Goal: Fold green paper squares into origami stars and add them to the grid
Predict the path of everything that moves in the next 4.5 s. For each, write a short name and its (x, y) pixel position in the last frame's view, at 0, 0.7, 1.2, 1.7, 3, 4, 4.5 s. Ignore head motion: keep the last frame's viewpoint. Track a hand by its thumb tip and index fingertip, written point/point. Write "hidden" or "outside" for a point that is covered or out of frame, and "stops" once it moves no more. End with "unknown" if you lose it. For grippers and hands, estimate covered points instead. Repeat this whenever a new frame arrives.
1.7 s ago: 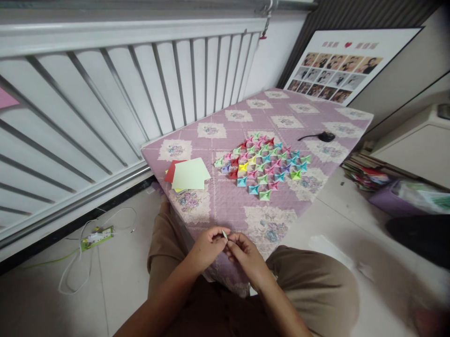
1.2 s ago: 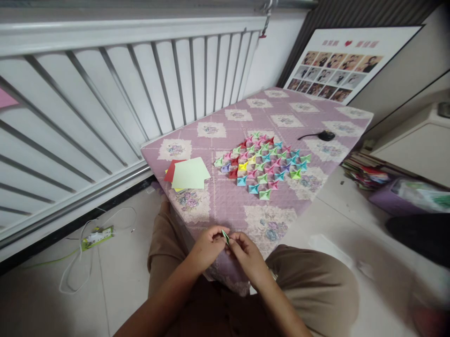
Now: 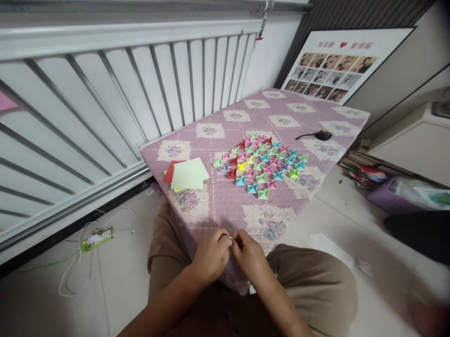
left hand: (224, 246)/(232, 246) (222, 245)/(227, 250) (225, 245)/(228, 242) (230, 245)/(228, 249) (224, 241)/(228, 242) (224, 238)/(224, 238) (224, 238)/(224, 238)
right hand: (234, 241)/(232, 243) (238, 251)/(227, 250) (230, 244)/(227, 249) (231, 238)/(235, 243) (233, 237)/(230, 238) (234, 242)/(231, 240) (230, 239)/(228, 238)

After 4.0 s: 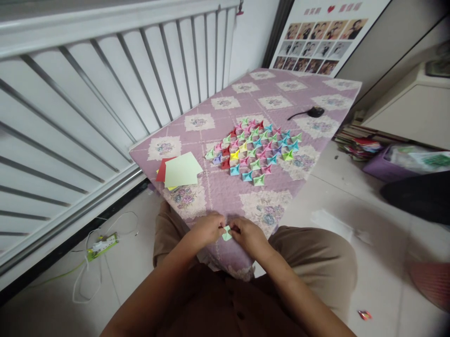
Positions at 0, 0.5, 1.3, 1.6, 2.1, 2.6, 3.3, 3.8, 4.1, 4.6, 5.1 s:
left hand: (223, 230)/(223, 230) (223, 229)/(223, 229) (222, 230)/(223, 230) (222, 230)/(222, 231) (222, 230)/(222, 232) (226, 232)/(224, 231) (224, 231)/(222, 233) (222, 230)/(222, 234) (223, 235)/(222, 236) (222, 238)/(224, 237) (219, 245)/(226, 239)
right hand: (233, 232)/(231, 230) (229, 230)/(227, 229) (230, 232)/(228, 232) (232, 232)/(229, 234) (229, 231)/(230, 236) (231, 233)/(231, 236) (231, 232)/(230, 235) (229, 231)/(230, 234) (228, 234)/(232, 239) (230, 237)/(227, 237) (234, 244)/(226, 237)

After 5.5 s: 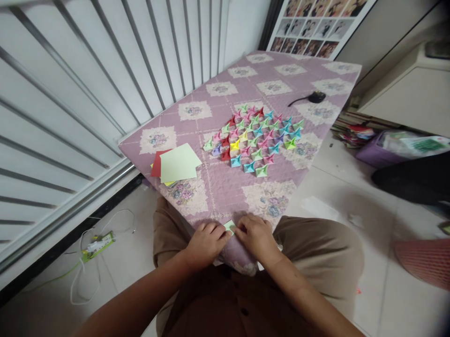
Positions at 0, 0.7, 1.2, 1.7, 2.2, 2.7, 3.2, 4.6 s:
left hand: (224, 243)/(230, 234) (224, 246)/(230, 234) (223, 241)/(230, 232) (227, 230)/(225, 225) (228, 227)/(230, 226) (228, 234)/(226, 235) (226, 235)/(227, 235) (225, 227)/(221, 230)
right hand: (235, 226)/(241, 229) (231, 224)/(240, 226) (235, 226)/(239, 227) (236, 228)/(238, 225) (236, 227)/(235, 229) (234, 233)/(232, 234) (234, 233)/(230, 234) (233, 225)/(239, 229)

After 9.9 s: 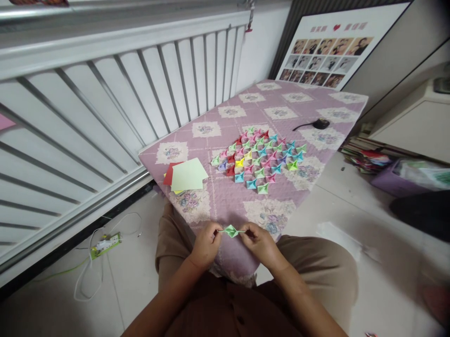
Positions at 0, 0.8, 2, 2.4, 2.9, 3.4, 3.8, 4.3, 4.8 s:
light green origami star: (231, 231) (232, 234) (228, 234) (226, 234) (231, 235) (236, 232) (236, 233) (256, 218) (294, 181)
left hand: (218, 232)/(222, 232) (223, 234)/(224, 237) (221, 235)/(225, 235) (221, 235)/(223, 235) (223, 236)/(225, 234) (229, 244)/(234, 244) (217, 222)/(222, 222) (218, 215)/(223, 214) (220, 215)/(224, 210)
right hand: (241, 233)/(241, 235) (239, 234)/(238, 240) (232, 233)/(231, 236) (231, 230)/(229, 232) (249, 234)/(244, 229) (251, 229)/(247, 224) (235, 243)/(242, 247) (259, 224)/(261, 231) (295, 185)/(294, 191)

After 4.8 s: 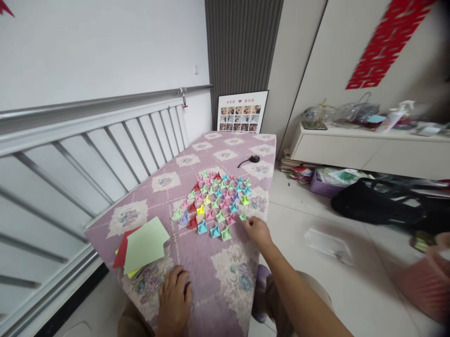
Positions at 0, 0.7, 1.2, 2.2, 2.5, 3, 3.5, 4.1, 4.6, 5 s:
left hand: (184, 285)/(189, 275) (185, 285)/(189, 275) (185, 285)/(188, 275) (185, 284)/(189, 274) (184, 283)/(190, 274) (184, 288)/(188, 279) (159, 271)/(161, 255) (148, 258)/(151, 248) (145, 259)/(147, 261) (147, 261)/(146, 261)
right hand: (246, 221)/(247, 227) (241, 213)/(244, 217) (242, 213)/(243, 217) (245, 226)/(243, 227) (240, 249)/(240, 237) (231, 270)/(231, 253) (210, 282)/(207, 264) (210, 284)/(207, 266) unknown

